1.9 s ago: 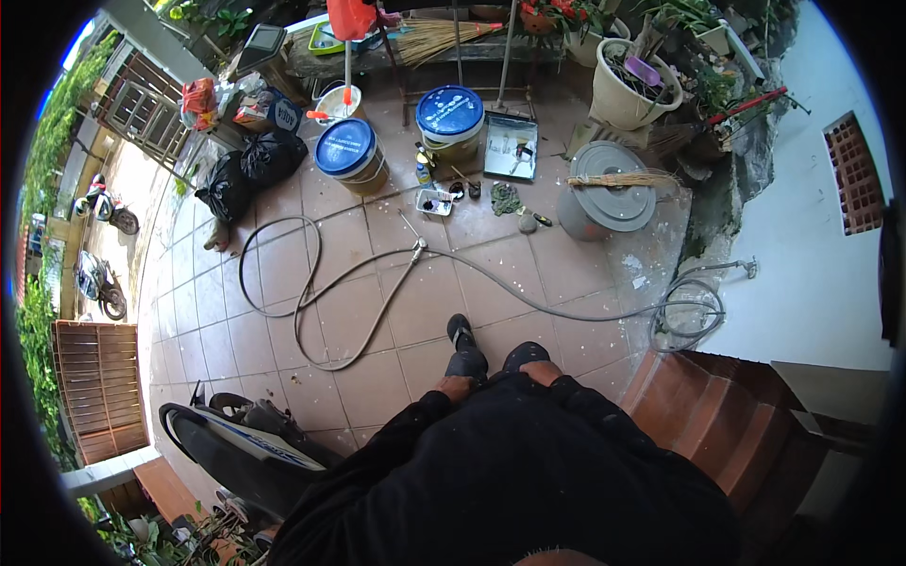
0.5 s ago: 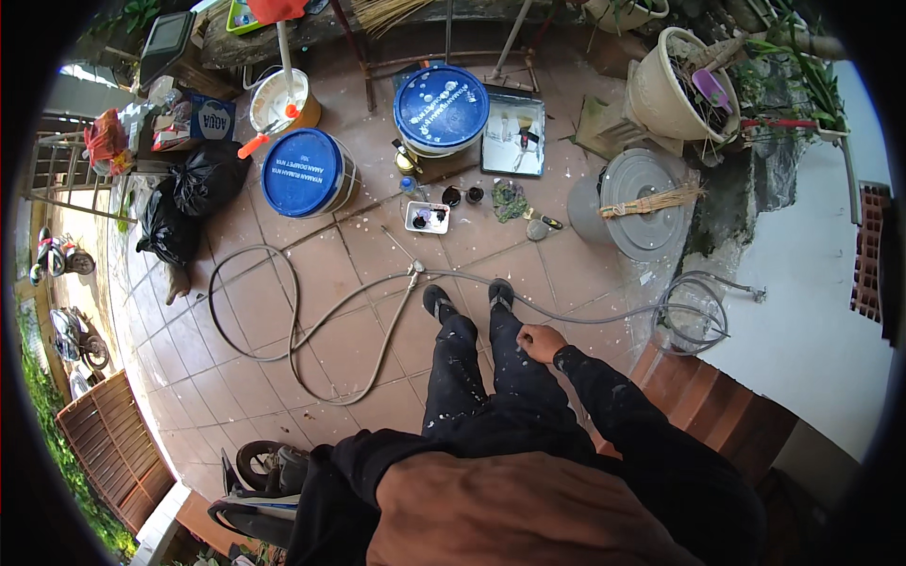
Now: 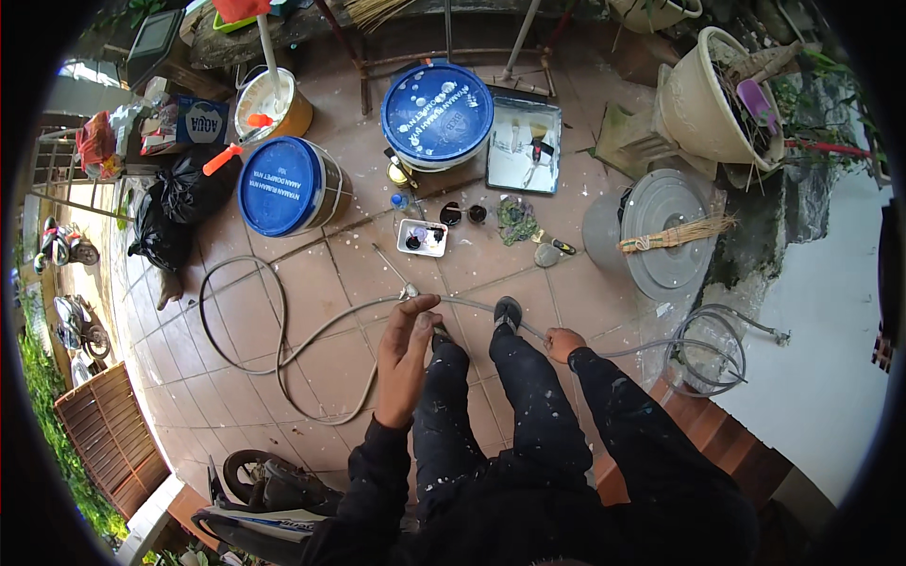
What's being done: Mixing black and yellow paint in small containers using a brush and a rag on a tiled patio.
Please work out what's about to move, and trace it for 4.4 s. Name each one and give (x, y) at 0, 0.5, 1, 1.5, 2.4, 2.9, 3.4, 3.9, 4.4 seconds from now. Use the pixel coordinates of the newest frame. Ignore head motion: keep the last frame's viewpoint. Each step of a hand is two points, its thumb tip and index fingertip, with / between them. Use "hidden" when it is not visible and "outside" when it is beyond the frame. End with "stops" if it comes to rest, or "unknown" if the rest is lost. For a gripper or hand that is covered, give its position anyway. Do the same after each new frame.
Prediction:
flat paintbrush with black bristles: (401, 167) (401, 167) (394, 155) (404, 157) (458, 193) (450, 187) (443, 182) (394, 165) (341, 183)
long thin wooden brush: hidden (461, 207) (477, 187) (491, 199) stops
left hand: (427, 319)/(431, 301) (423, 217)/(416, 208) (411, 173)/(408, 173) (418, 167)/(417, 163) (449, 186)/(449, 178) (437, 175)/(437, 171) (431, 169)/(433, 165) (377, 151)/(382, 150) (397, 165)/(375, 154)
right hand: (544, 343)/(548, 341) (472, 219)/(473, 201) (475, 188)/(480, 185) (488, 202)/(489, 202) (484, 203)/(488, 201) (486, 200)/(490, 200) (480, 205)/(483, 202) stops

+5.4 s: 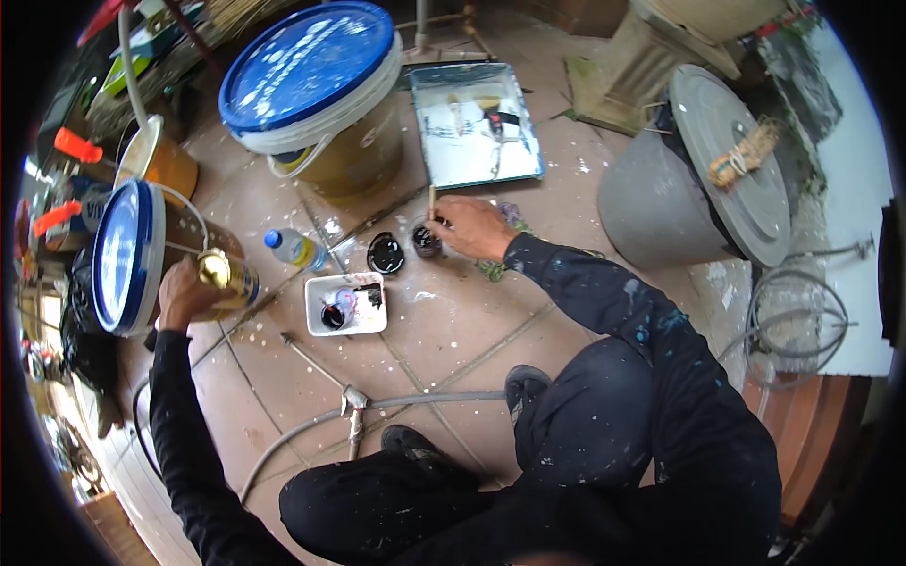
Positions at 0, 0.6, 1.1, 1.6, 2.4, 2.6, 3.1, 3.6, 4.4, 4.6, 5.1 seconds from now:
small metal paint can: (231, 279) (421, 305) (436, 288) (420, 292) stops
round gold and yellow can lid: (214, 269) (422, 298) (437, 283) (419, 287) stops
flat paintbrush with black bristles: hidden (336, 313) (362, 294) (396, 235) (359, 218) (335, 206) (394, 241) (465, 283) (427, 349) (418, 343) (398, 311)
long thin wooden brush: (432, 208) (442, 209) (442, 210) (435, 212) (389, 237) (389, 237) (389, 237) (389, 237) (389, 237) (388, 234) (411, 185)
green and purple rag: (503, 241) (503, 241) (503, 241) (503, 241) (539, 214) (563, 196) (599, 233) (555, 259) (444, 390) (417, 390) (415, 370)
left hand: (228, 294)/(198, 267) (421, 331)/(393, 285) (436, 312)/(415, 270) (424, 247)/(404, 216) (372, 223)/(364, 207) (352, 198)/(351, 197) (545, 269)/(545, 251) (477, 224)/(482, 212) (455, 377)/(439, 368) (442, 370)/(415, 367) (417, 328)/(384, 307)
right hand: (430, 226)/(438, 219) (443, 212)/(445, 207) (443, 210)/(444, 205) (451, 209)/(446, 201) (617, 151)/(603, 148) (640, 134)/(616, 124) (682, 141)/(652, 119) (570, 198)/(548, 212) (478, 290)/(457, 262) (415, 248)/(405, 218) (453, 228)/(463, 215)

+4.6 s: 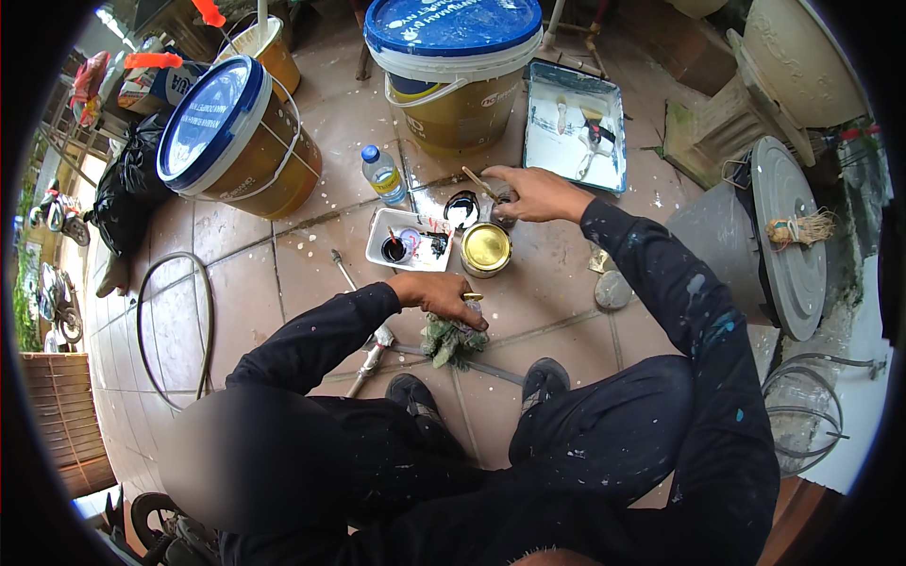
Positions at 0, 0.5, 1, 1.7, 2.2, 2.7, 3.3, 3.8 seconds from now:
round gold and yellow can lid: (486, 246) (486, 246) (480, 253) (487, 240) (561, 225) (555, 247) (546, 241) (546, 241)
flat paintbrush with black bristles: (469, 297) (455, 266) (400, 284) (398, 279) hidden hidden hidden hidden
long thin wooden brush: (481, 184) (509, 153) stops
green and purple rag: (453, 340) (452, 324) (450, 318) stops
left hand: (484, 328)/(456, 320) (467, 287)/(442, 258) (481, 281)/(471, 222) (479, 281)/(470, 222) (478, 284)/(451, 216) (473, 288)/(449, 221) stops
right hand: (497, 208)/(495, 181) (533, 206)/(544, 199) (498, 270)/(476, 226) (497, 242)/(496, 233) (580, 236)/(582, 231) (551, 268)/(552, 259) (479, 257)/(480, 250) (501, 246)/(496, 238)

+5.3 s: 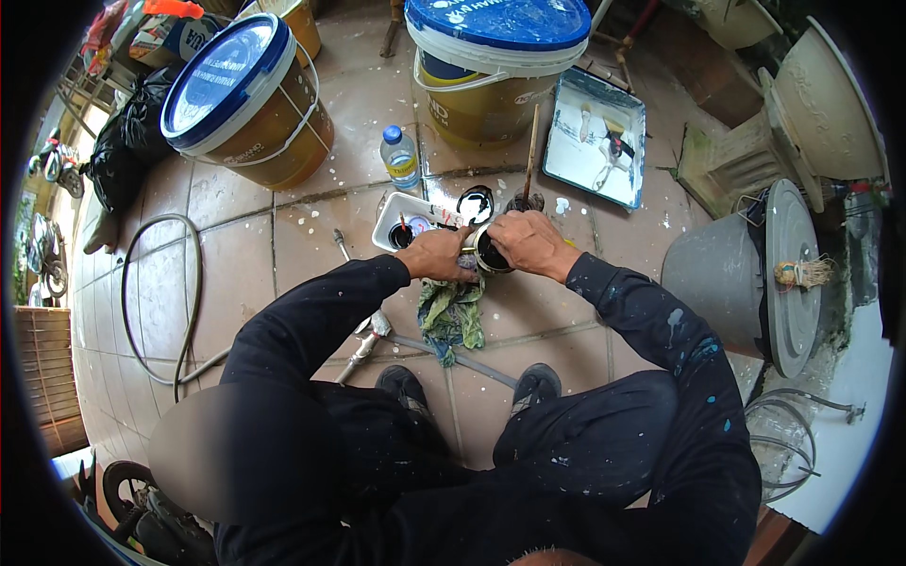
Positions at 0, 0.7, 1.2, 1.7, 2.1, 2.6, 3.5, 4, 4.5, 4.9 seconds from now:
green and purple rag: (452, 314) (451, 315) (453, 314) (452, 340) (440, 319) (452, 312) stops
left hand: (474, 280)/(471, 226) (472, 281)/(470, 227) (473, 280)/(471, 227) (482, 238)/(464, 237) (460, 282)/(469, 243) (471, 283)/(471, 230) stops
right hand: (500, 239)/(499, 238) (504, 245)/(502, 237) (509, 248)/(504, 241) (412, 311)/(367, 249) (438, 265)/(410, 204) (504, 246)/(504, 244) (500, 239)/(503, 239) (500, 243)/(498, 241) (506, 238)/(506, 235) (509, 241)/(509, 239)

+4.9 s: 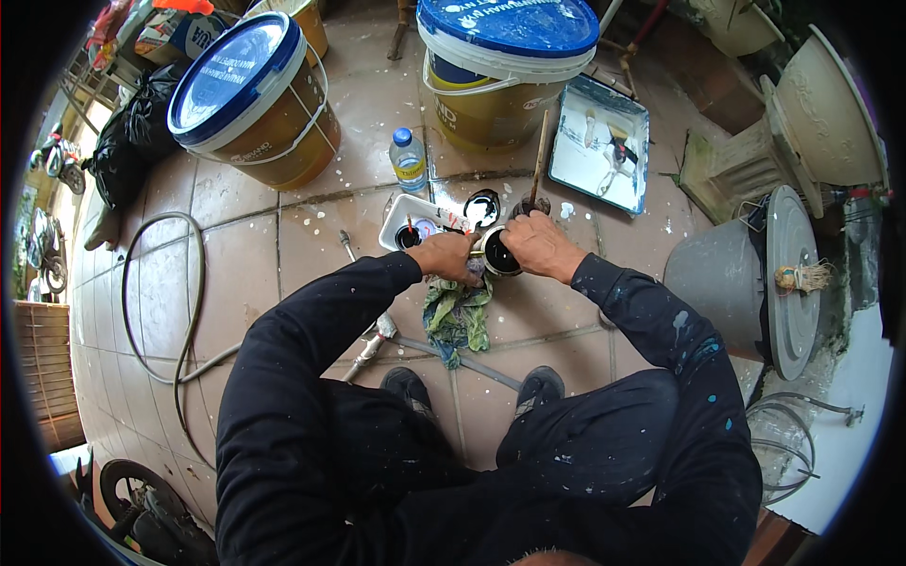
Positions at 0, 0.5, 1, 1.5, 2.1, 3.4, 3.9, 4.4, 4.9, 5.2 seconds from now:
right hand: (514, 244)/(514, 242) (508, 249)/(507, 246) (511, 238)/(508, 230) (506, 257)/(505, 255) (514, 251)/(514, 248) (502, 245)/(501, 243) (507, 248)/(506, 246) (503, 236)/(503, 234) (520, 261)/(522, 254) (514, 260)/(514, 254)

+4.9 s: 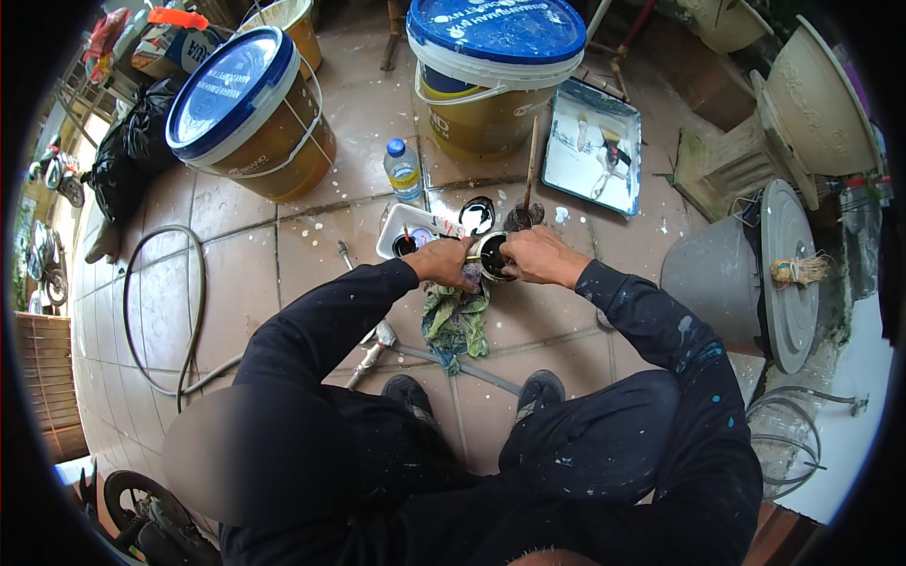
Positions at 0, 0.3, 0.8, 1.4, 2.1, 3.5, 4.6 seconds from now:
long thin wooden brush: (531, 164) (531, 164) (531, 164) (531, 164) (535, 169) (568, 176) (569, 181)
right hand: (517, 267)/(519, 259) (511, 265)/(511, 260) (505, 243)/(504, 237) (507, 257)/(514, 243) (530, 178)/(534, 175) (557, 184)/(559, 182) (563, 183)/(565, 184)

